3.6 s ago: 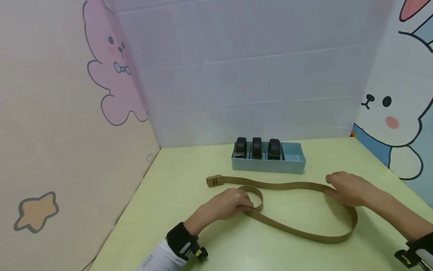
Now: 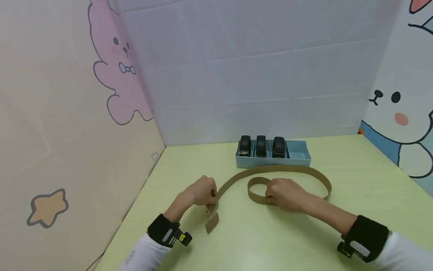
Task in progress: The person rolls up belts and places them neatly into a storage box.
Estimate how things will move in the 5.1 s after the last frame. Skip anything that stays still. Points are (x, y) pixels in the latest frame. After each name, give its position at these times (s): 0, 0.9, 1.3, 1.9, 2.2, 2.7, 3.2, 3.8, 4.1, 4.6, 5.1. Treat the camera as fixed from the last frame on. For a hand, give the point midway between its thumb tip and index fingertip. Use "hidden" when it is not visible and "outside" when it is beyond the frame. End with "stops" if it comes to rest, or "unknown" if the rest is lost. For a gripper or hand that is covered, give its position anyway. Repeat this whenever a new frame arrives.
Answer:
tan canvas belt: (258, 181) (261, 180) (262, 181) (266, 183) (265, 183) (267, 193) (262, 201) (264, 203) (265, 205) stops
left hand: (214, 203) (234, 208) (258, 223) (263, 200) (264, 202) (259, 204) (252, 211) (254, 215) (256, 218) (257, 220) (258, 221)
right hand: (267, 200) (270, 199) (273, 201) (269, 203) (268, 202) (268, 226) (305, 213) (327, 199) (318, 201) (290, 198) (272, 184)

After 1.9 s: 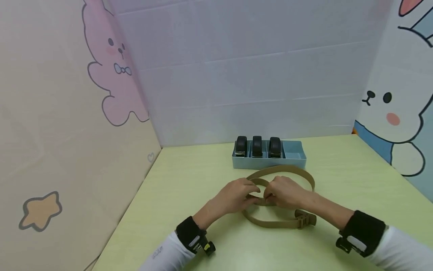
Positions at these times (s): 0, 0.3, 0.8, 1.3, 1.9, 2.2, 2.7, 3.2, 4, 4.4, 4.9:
tan canvas belt: (262, 183) (262, 183) (264, 193) (259, 201) (260, 203) (261, 204) stops
left hand: (260, 200) (260, 202) (255, 204) (248, 211) (250, 215) (252, 218) stops
right hand: (265, 202) (265, 202) (265, 225) (301, 212) (322, 198) (314, 200) (286, 198) (268, 184) (286, 213) (305, 192) (302, 195)

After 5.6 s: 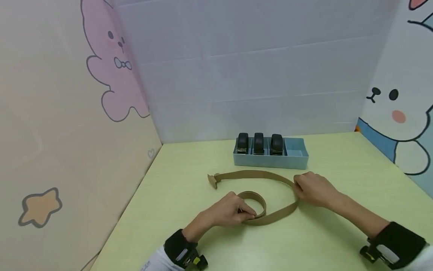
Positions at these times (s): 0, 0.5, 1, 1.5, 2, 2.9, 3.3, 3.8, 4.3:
tan canvas belt: (264, 202) (259, 193) (262, 198) (262, 199) (258, 195) (256, 195) (256, 191) (255, 200) (254, 200)
left hand: (255, 218) (255, 218) (255, 216) (255, 220) (258, 219) (227, 169) (221, 185) (237, 211) (239, 207)
right hand: (296, 190) (260, 229) (277, 220) (285, 212) (268, 216) (266, 216) (268, 210) (266, 199) (265, 199)

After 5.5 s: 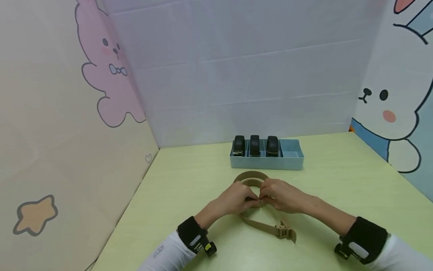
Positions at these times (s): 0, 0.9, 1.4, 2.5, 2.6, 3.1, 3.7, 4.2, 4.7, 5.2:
tan canvas belt: (254, 183) (256, 206) (256, 207) (264, 200) (263, 199) (259, 198) (259, 224) (257, 215) (262, 203) (259, 200)
left hand: (260, 205) (245, 210) (248, 213) (263, 225) (265, 225) (265, 223) (263, 202) (267, 183) (246, 188) (248, 194)
right hand: (260, 203) (287, 209) (297, 199) (266, 191) (263, 194) (266, 208) (270, 225) (271, 228) (276, 215) (270, 210)

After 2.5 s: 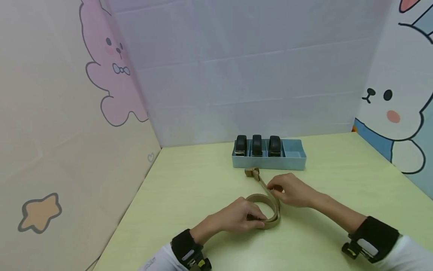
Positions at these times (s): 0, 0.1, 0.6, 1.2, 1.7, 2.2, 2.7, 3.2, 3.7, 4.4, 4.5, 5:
tan canvas belt: (266, 200) (265, 199) (261, 197) (261, 224) (259, 215) (264, 203) (261, 200) (259, 201) (260, 191) (265, 197) (265, 195) (264, 189)
left hand: (265, 225) (267, 225) (267, 223) (265, 202) (269, 183) (248, 188) (250, 193) (247, 198) (247, 182) (256, 185) (257, 186) (255, 183)
right hand: (268, 191) (265, 194) (268, 208) (272, 225) (273, 228) (278, 215) (272, 210) (269, 212) (264, 181) (265, 191) (265, 190) (270, 185)

